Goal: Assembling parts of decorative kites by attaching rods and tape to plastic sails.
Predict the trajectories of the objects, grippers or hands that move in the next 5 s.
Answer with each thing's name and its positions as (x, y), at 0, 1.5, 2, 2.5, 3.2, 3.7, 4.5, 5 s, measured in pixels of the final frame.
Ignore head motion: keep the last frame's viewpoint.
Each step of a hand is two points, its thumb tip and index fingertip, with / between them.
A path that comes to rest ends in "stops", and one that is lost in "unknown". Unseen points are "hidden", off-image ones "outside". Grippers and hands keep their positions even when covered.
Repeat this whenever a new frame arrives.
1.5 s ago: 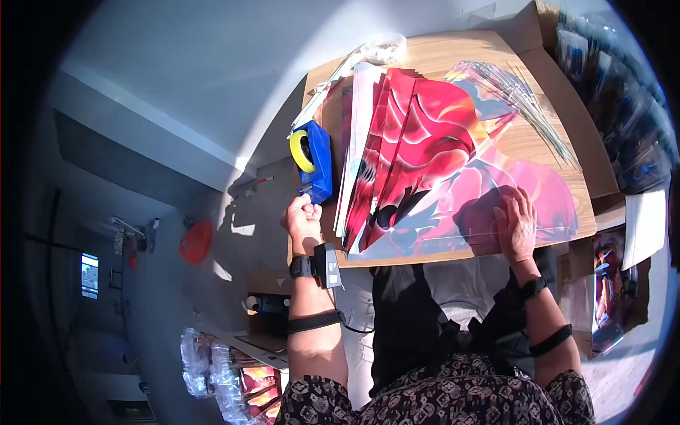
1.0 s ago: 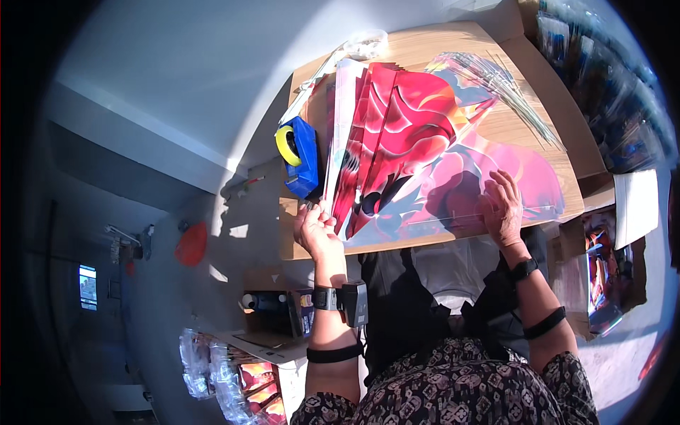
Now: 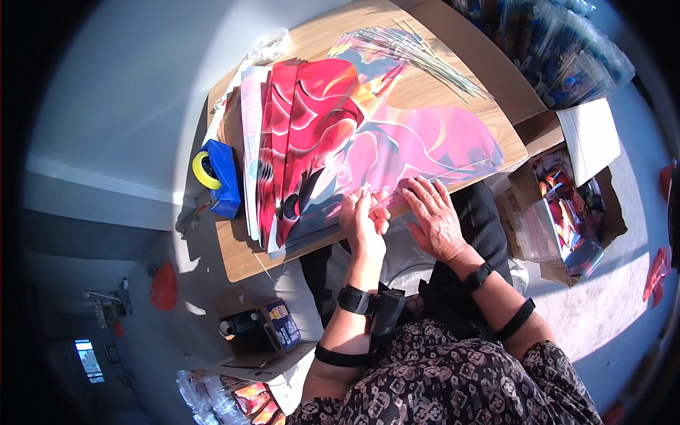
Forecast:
pink and red printed kite sail: (391, 161) (391, 161) (391, 161) (391, 161) (391, 161) (395, 154) (315, 133) (317, 127)
short piece of clear tape: (374, 192) (358, 202) (367, 203) hidden hidden hidden hidden hidden
left hand: (363, 188)/(367, 189) (341, 195)/(366, 204) (357, 203)/(368, 205) (389, 223)/(370, 191) (355, 232)/(331, 203) (357, 223)/(333, 193) (290, 170)/(283, 180) (301, 172)/(289, 179)
right hand: (415, 226)/(406, 190) (406, 229)/(382, 203) (401, 229)/(378, 204) (395, 228)/(382, 192) (485, 166)/(485, 147) (480, 133)/(483, 132) (451, 80)/(453, 80) (443, 73)/(445, 72)

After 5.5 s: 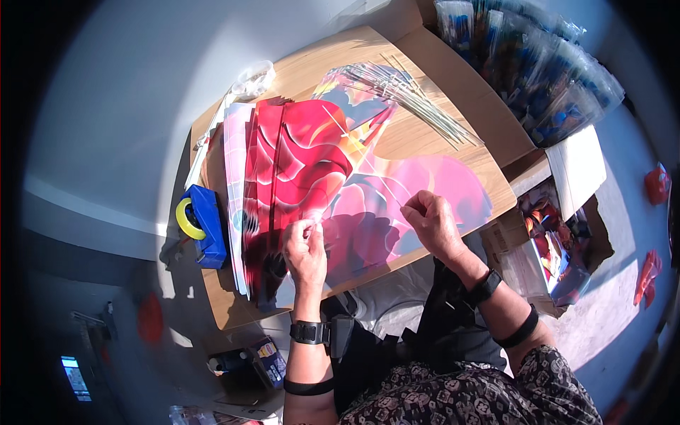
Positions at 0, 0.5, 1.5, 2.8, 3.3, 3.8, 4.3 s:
thin bamboo rod: (391, 193) (382, 224) (396, 241) (402, 241) (381, 247) (414, 233) (421, 232)
left hand: (319, 226)/(312, 224) (355, 277)/(356, 276) (378, 276)/(363, 253) (377, 282)/(355, 255) stops
right hand: (404, 210)/(409, 213) (399, 266)/(404, 260) (443, 224)/(447, 221) (442, 230)/(444, 225) (389, 244)/(391, 238) (371, 252)/(372, 244) (375, 249)/(378, 243)

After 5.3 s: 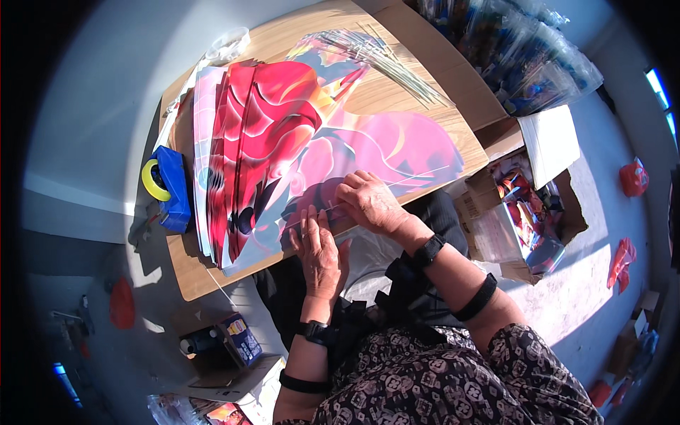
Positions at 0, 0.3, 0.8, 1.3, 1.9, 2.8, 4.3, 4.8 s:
thin bamboo rod: (391, 185) (392, 184) (368, 191) stops
thin white string: hidden hidden hidden hidden (250, 326) (216, 269) (224, 311) (213, 297)
long strip of clear tape: hidden hidden hidden hidden hidden hidden (191, 223) (205, 286)
left hand: (345, 239)/(321, 213) (345, 238)/(320, 214) (244, 269)/(214, 256) (233, 284)/(240, 290) (231, 318)/(236, 319) (162, 193)/(164, 199) (247, 364)/(243, 364) (260, 362)/(255, 362)
right hand: (342, 207)/(343, 199) (343, 206)/(345, 198) (355, 190)/(356, 180) (278, 271)/(282, 269) (246, 308)/(251, 312) (238, 299)/(243, 304) (199, 251)/(203, 251) (184, 212)/(186, 214)

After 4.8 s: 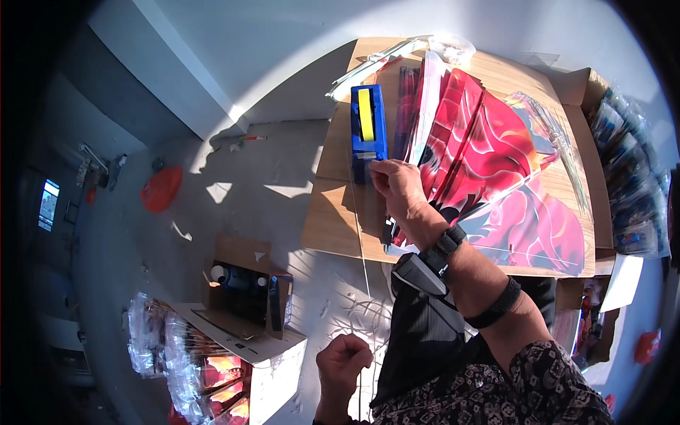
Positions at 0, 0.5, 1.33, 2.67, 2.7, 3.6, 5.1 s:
thin white string: (363, 266) (363, 266) (457, 277) (501, 253) stops
long strip of clear tape: (361, 250) (361, 255) (467, 279) (517, 254) (516, 253) (513, 253) (508, 254)
left hand: (367, 352)/(365, 351) (361, 357)/(359, 357) (388, 329)/(386, 329) (459, 238)/(459, 237) (459, 238)/(459, 237) (453, 238)/(455, 237) (442, 240)/(435, 233)
right hand: (373, 163)/(374, 167) (370, 164)/(372, 172) (546, 216)/(552, 221) (569, 262)/(570, 266) stops

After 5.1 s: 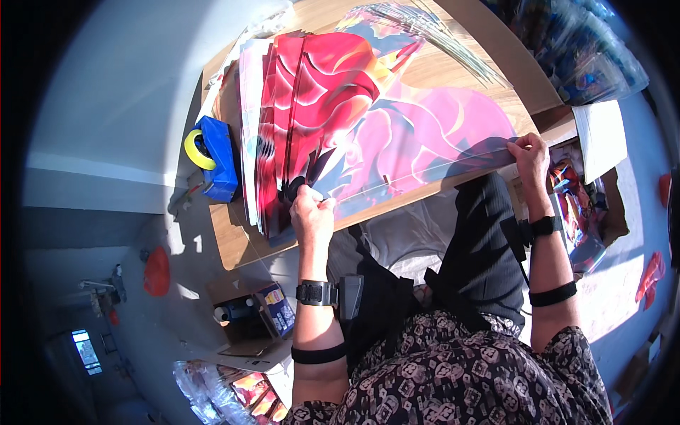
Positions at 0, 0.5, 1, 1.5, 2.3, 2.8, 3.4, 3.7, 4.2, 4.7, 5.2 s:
short piece of clear tape: hidden hidden hidden hidden (213, 188) (216, 180) (217, 193) (230, 205) (310, 183) (384, 176) (384, 176)
left hand: (330, 202)/(317, 200) (356, 221)/(324, 194) (217, 203)/(217, 202) (210, 177)/(209, 178) (208, 193)/(202, 194) (213, 179)/(204, 175) (214, 191)/(210, 198) (233, 200)/(231, 204) (320, 189)/(305, 183) (381, 177)/(379, 172) (380, 174)/(380, 172)
right hand: (510, 147)/(518, 151) (488, 184)/(504, 135) (452, 175)/(451, 156) (420, 152)/(425, 138) (423, 156)/(427, 142) (424, 158)/(425, 144) unknown

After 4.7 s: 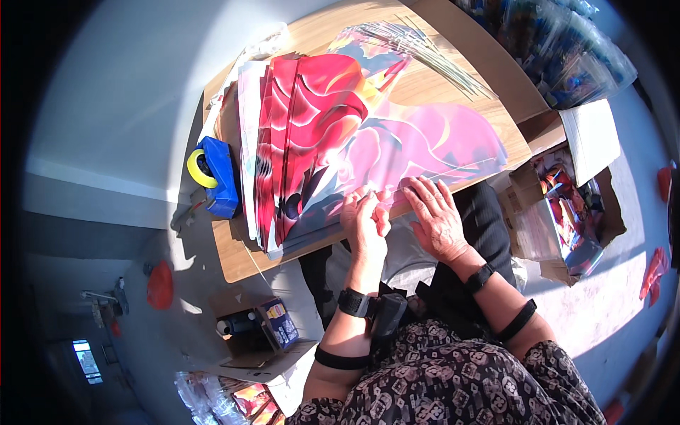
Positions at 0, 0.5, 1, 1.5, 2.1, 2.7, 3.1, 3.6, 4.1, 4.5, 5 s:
pink and red printed kite sail: (395, 159) (395, 159) (395, 159) (395, 159) (395, 159) (395, 159) (395, 159) (395, 159) (398, 154) (401, 139) (313, 127)
thin bamboo rod: (423, 178) (423, 178) (423, 178) (423, 178) (423, 178) (423, 178) (423, 178) (423, 178) (409, 174) hidden hidden
left hand: (371, 193)/(369, 188) (370, 191)/(371, 188) (379, 194)/(369, 184) (342, 192)/(362, 199) (350, 189)/(367, 203) (367, 216)/(354, 193) (386, 221)/(359, 190) (371, 229)/(346, 196) (368, 222)/(343, 193) (342, 185)/(336, 183) (295, 168)/(289, 174)
right hand: (417, 225)/(408, 189) (417, 225)/(402, 193) (416, 220)/(396, 194) (413, 218)/(392, 189) (409, 223)/(381, 200) (410, 223)/(391, 190) (405, 217)/(390, 183) (490, 165)/(490, 143) (488, 136)/(488, 135) (495, 96)/(493, 101) (454, 84)/(457, 86)

